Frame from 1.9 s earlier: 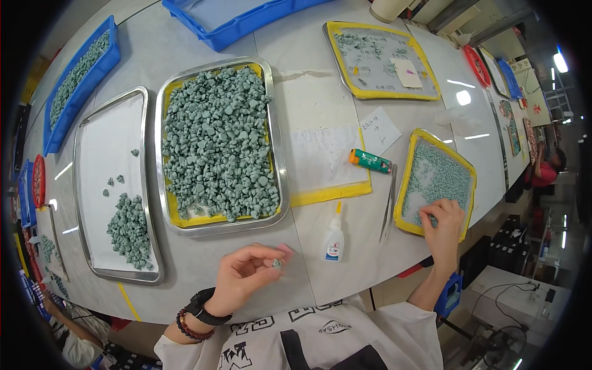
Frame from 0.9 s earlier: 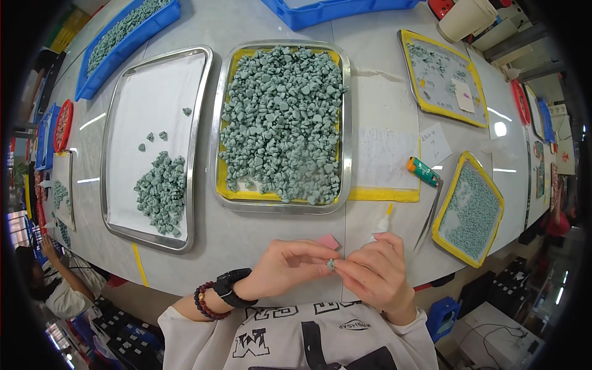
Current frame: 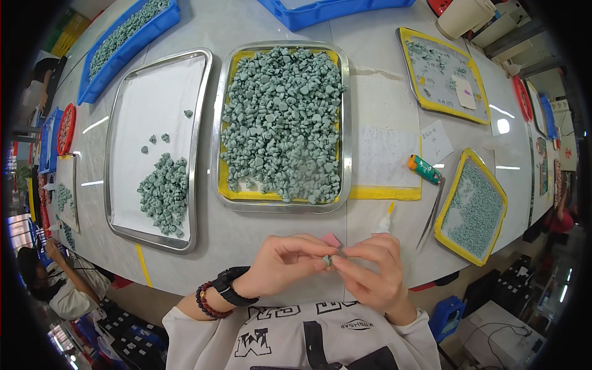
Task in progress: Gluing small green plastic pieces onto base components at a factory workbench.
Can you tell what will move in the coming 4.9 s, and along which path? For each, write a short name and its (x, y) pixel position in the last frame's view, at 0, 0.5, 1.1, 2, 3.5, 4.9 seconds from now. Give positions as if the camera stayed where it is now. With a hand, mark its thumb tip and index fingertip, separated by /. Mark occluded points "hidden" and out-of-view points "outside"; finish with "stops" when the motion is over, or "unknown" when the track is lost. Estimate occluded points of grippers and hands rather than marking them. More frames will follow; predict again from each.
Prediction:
left hand: (319, 266)/(333, 250) (321, 269)/(334, 256) (316, 270)/(330, 261) stops

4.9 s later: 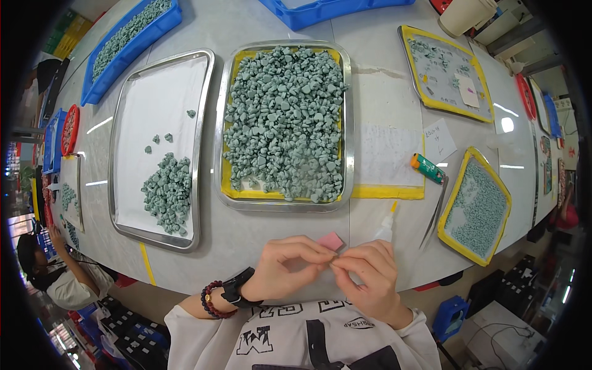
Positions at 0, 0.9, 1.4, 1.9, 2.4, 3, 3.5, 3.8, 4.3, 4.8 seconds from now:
white glue bottle with yellow nozzle: (385, 231) (396, 257) (415, 274) (423, 277) (428, 280) (425, 281) (423, 278) (425, 278) (426, 279) (406, 288)
left hand: (318, 268)/(328, 262) (267, 244)/(274, 239) (235, 193)/(240, 182) (262, 185)/(275, 153) (308, 166)/(301, 112) (228, 191)/(225, 170) (209, 215)/(211, 201) (212, 219)/(213, 203) (218, 229)/(229, 214) (321, 254)/(332, 244)
right hand: (339, 269)/(340, 265) (360, 283)/(397, 233) (421, 296)/(397, 240) (408, 284)/(399, 247) (418, 284)/(412, 240) (411, 282)/(405, 244) (408, 277)/(405, 241) (409, 276)/(409, 240) (411, 280)/(409, 242) (381, 311)/(376, 256)

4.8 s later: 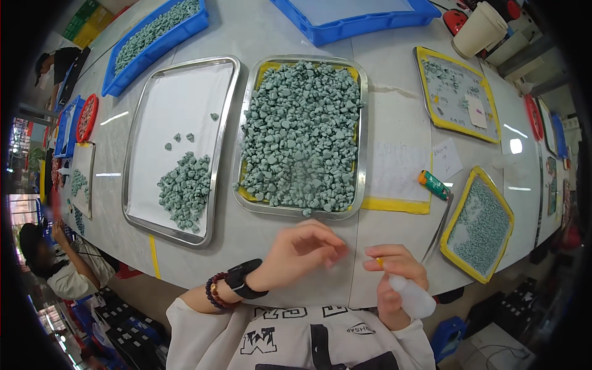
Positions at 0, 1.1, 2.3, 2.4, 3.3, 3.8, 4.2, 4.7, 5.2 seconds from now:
white glue bottle with yellow nozzle: (411, 294) (472, 308) (387, 292) (385, 291) (377, 250) (390, 242) stops
left hand: (331, 260)/(343, 251) (402, 283)/(410, 273) (328, 270)/(337, 254) (327, 270)/(336, 252) (319, 271)/(328, 255) (325, 268)/(331, 254) (323, 270)/(333, 256) (329, 273)/(339, 262) (328, 276)/(339, 265)
right hand: (385, 315)/(384, 264) (467, 323)/(467, 280) (374, 304)/(353, 271) (370, 303)/(352, 270) (383, 238)/(382, 225) (460, 247)/(464, 242) (457, 245)/(460, 243) (389, 282)/(394, 282) (344, 280)/(347, 274)

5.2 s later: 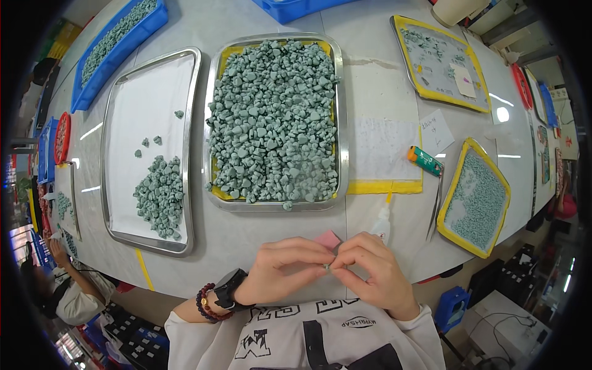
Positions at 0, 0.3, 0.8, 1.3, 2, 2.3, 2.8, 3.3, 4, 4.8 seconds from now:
left hand: (318, 271)/(329, 259) (318, 274)/(326, 262) (317, 277)/(328, 266) (317, 279)/(322, 269) (314, 274)/(320, 266) (316, 276)/(321, 268) (315, 273)/(323, 265) (314, 275)/(321, 268) (318, 282)/(327, 271) (317, 280)/(328, 272)

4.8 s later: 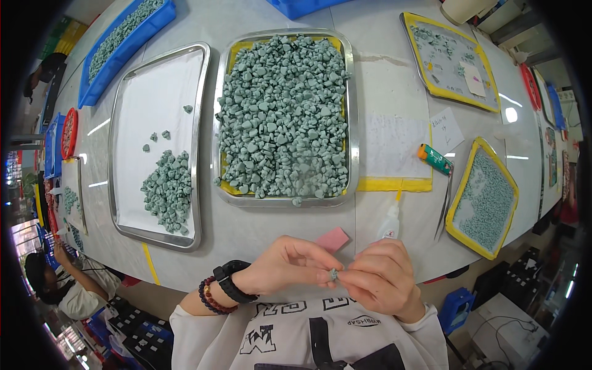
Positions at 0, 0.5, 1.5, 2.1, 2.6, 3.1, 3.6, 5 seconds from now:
white glue bottle with yellow nozzle: (390, 226) (390, 226) (390, 226) (390, 226) (390, 226) (397, 246) (411, 280) (386, 285)
green plastic base component: (297, 201) (297, 201) (297, 201) (297, 201) (297, 201) (297, 201) (330, 254) (328, 247)
left hand: (325, 277)/(336, 269) (325, 279)/(331, 270) (325, 277)/(332, 266) (319, 287)/(330, 274) (229, 237)/(222, 226) (288, 214)/(290, 200) (328, 268)/(331, 251) (328, 259)/(335, 239)

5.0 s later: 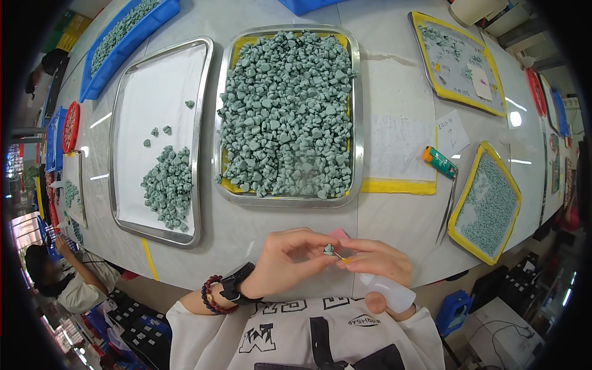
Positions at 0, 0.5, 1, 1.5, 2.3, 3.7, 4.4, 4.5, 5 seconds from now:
white glue bottle with yellow nozzle: (387, 290) (384, 287) (384, 287) (387, 288) (388, 226) stops
green plastic base component: (329, 249) (330, 251) (330, 250) (330, 251) (318, 247) (337, 269) stops
left hand: (329, 260)/(337, 240) (328, 260)/(335, 242) (327, 259)/(334, 242) (328, 260)/(334, 243) (318, 260)/(323, 242) (328, 273)/(344, 264) stops
right hand: (369, 309)/(351, 265) (363, 295)/(346, 262) (364, 296)/(346, 263) (365, 297)/(349, 263) (404, 229)/(401, 222) (354, 269)/(357, 266) (353, 267)/(352, 264) stops

